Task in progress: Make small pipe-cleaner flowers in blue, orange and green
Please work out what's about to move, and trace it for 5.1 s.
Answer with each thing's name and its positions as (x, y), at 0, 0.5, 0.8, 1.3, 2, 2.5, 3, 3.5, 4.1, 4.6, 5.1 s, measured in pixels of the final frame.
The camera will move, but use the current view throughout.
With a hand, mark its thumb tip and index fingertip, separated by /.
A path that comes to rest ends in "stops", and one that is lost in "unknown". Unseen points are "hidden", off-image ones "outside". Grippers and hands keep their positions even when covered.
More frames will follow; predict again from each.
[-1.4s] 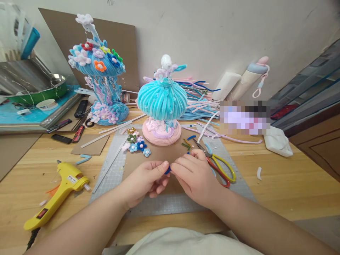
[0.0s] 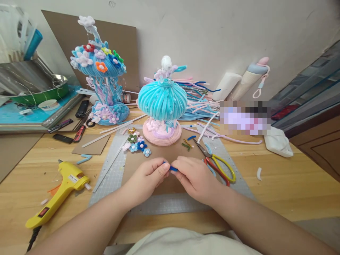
dark blue pipe-cleaner flower: (171, 167) (172, 170) (172, 170) (175, 170) (171, 165) (170, 169) (169, 165) (173, 167) (161, 153) (162, 155) (173, 168)
scissors with red and yellow handles: (212, 160) (212, 160) (212, 160) (212, 160) (212, 160) (212, 160) (209, 154) (221, 159) (213, 190) (193, 197) (190, 195)
left hand: (169, 163)/(165, 178) (174, 171)/(174, 180) (170, 167)/(169, 176) (173, 165)/(169, 178) (166, 155)/(163, 170) (175, 172)/(174, 180) (168, 164)/(167, 173) (175, 168)/(174, 175) (162, 156)/(163, 163) (163, 158)/(162, 167) (174, 167)/(169, 178)
right hand: (173, 175)/(172, 176) (175, 172)/(184, 184) (174, 163)/(175, 175) (173, 173)/(176, 181) (181, 164)/(183, 153) (176, 169)/(181, 179) (195, 153)/(195, 154) (222, 170)/(219, 162) (210, 200)/(215, 208) (185, 207)/(199, 215) (185, 194)/(185, 211)

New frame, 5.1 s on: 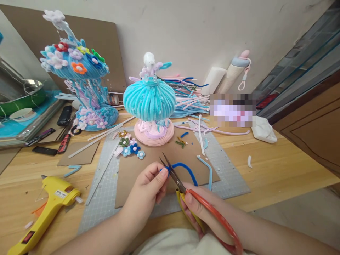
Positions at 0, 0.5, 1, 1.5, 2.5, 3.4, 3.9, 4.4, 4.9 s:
dark blue pipe-cleaner flower: (168, 169) (168, 170) (170, 172) (165, 170) (166, 174) (164, 170) (166, 186) (163, 165) (164, 174)
scissors with red and yellow handles: (187, 194) (187, 195) (201, 161) (198, 152) stops
dark blue pipe-cleaner offcut: hidden (187, 170) (180, 158) (180, 156) (180, 149) stops
left hand: (170, 168)/(165, 179) (172, 168)/(168, 180) (176, 173)/(176, 171) (169, 173)/(171, 174) (163, 168)/(164, 175) (160, 170)/(163, 172) (167, 179)/(159, 178) (161, 166)/(160, 164) (160, 170)/(162, 174)
right hand: (182, 193)/(185, 210) (178, 191)/(186, 211) (199, 168)/(207, 168) (166, 166)/(169, 169) (168, 180)/(164, 170) (169, 165)/(164, 168) (166, 178)/(166, 188) (168, 165)/(166, 166) (170, 169)/(166, 175)

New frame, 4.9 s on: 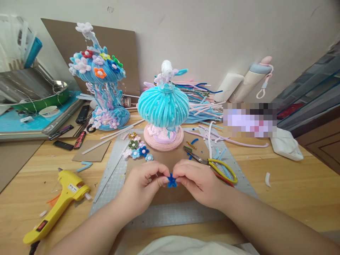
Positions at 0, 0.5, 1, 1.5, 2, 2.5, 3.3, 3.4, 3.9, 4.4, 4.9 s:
dark blue pipe-cleaner flower: (172, 181) (173, 183) (173, 182) (171, 172) (172, 172) (171, 174) (168, 174) (168, 174) (170, 177) (171, 174) (170, 178)
left hand: (168, 177)/(170, 182) (171, 178)/(171, 182) (170, 179)/(172, 180) (166, 175)/(168, 176) (169, 177)/(168, 177) (174, 176)/(170, 174) (174, 177)/(169, 177) (175, 178)/(170, 179) (174, 179)/(173, 180) (171, 174)/(170, 173) (174, 176)/(171, 181)
right hand: (178, 177)/(174, 183) (174, 193)/(173, 180) (174, 184)/(176, 181) (176, 179)/(177, 178) (181, 174)/(175, 176) (179, 177)/(173, 176) (177, 180)/(174, 182) (177, 182)/(176, 185) (176, 179)/(180, 181) (177, 173)/(173, 173) (175, 177)/(172, 179)

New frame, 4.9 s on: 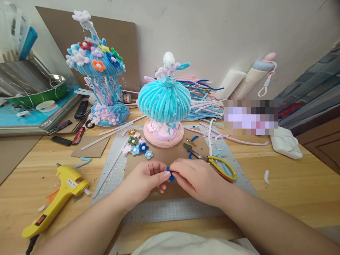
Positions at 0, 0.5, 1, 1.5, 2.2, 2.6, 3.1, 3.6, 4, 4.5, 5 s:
dark blue pipe-cleaner flower: (170, 174) (167, 170) (170, 168) (169, 162) (168, 170) (169, 167) (167, 168) (168, 166) (167, 168) (170, 166) (169, 171)
left hand: (174, 172)/(170, 177) (173, 170)/(169, 173) (175, 169)/(170, 169) (172, 165)/(169, 163) (173, 169)/(168, 171) (175, 169)/(169, 168) (174, 171)/(169, 171) (174, 171)/(169, 170) (174, 172)/(169, 171) (174, 171)/(171, 170) (173, 169)/(169, 170)
right hand: (175, 174)/(171, 175) (174, 176)/(173, 178) (176, 173)/(179, 181) (172, 163)/(177, 170) (174, 172)/(172, 175) (176, 172)/(178, 181) (172, 168)/(171, 169) (174, 171)/(172, 174) (176, 174)/(174, 180) (174, 172)/(177, 171) (173, 174)/(172, 176)

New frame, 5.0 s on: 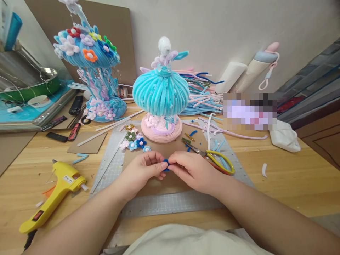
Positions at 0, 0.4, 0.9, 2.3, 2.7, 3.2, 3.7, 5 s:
dark blue pipe-cleaner flower: (166, 165) (164, 173) (163, 171) (165, 158) (166, 162) (167, 161) (168, 161) (169, 168)
left hand: (170, 164)/(166, 164) (171, 165)/(167, 168) (167, 163)/(166, 166) (165, 160)/(163, 158) (167, 162)/(164, 159) (168, 161)/(165, 162) (169, 162)/(165, 165) (165, 171)/(169, 168)
right hand: (171, 168)/(170, 171) (170, 171)/(170, 178) (169, 172)/(170, 176) (168, 160)/(171, 162) (174, 149)/(172, 163) (168, 158)/(171, 164) (166, 162)/(170, 165) (168, 165)/(172, 169)

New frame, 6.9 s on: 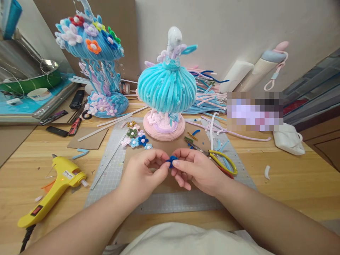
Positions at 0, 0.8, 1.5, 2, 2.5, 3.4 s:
left hand: (168, 164)/(170, 162) (170, 172)/(169, 169) (169, 166)/(167, 167) (171, 167)/(171, 164) (167, 167)/(168, 164) (166, 169)/(170, 167)
right hand: (172, 162)/(172, 163) (171, 165)/(177, 170) (173, 162)/(174, 163) (172, 165)/(174, 169) (171, 161)/(172, 163) (172, 163)/(174, 166)

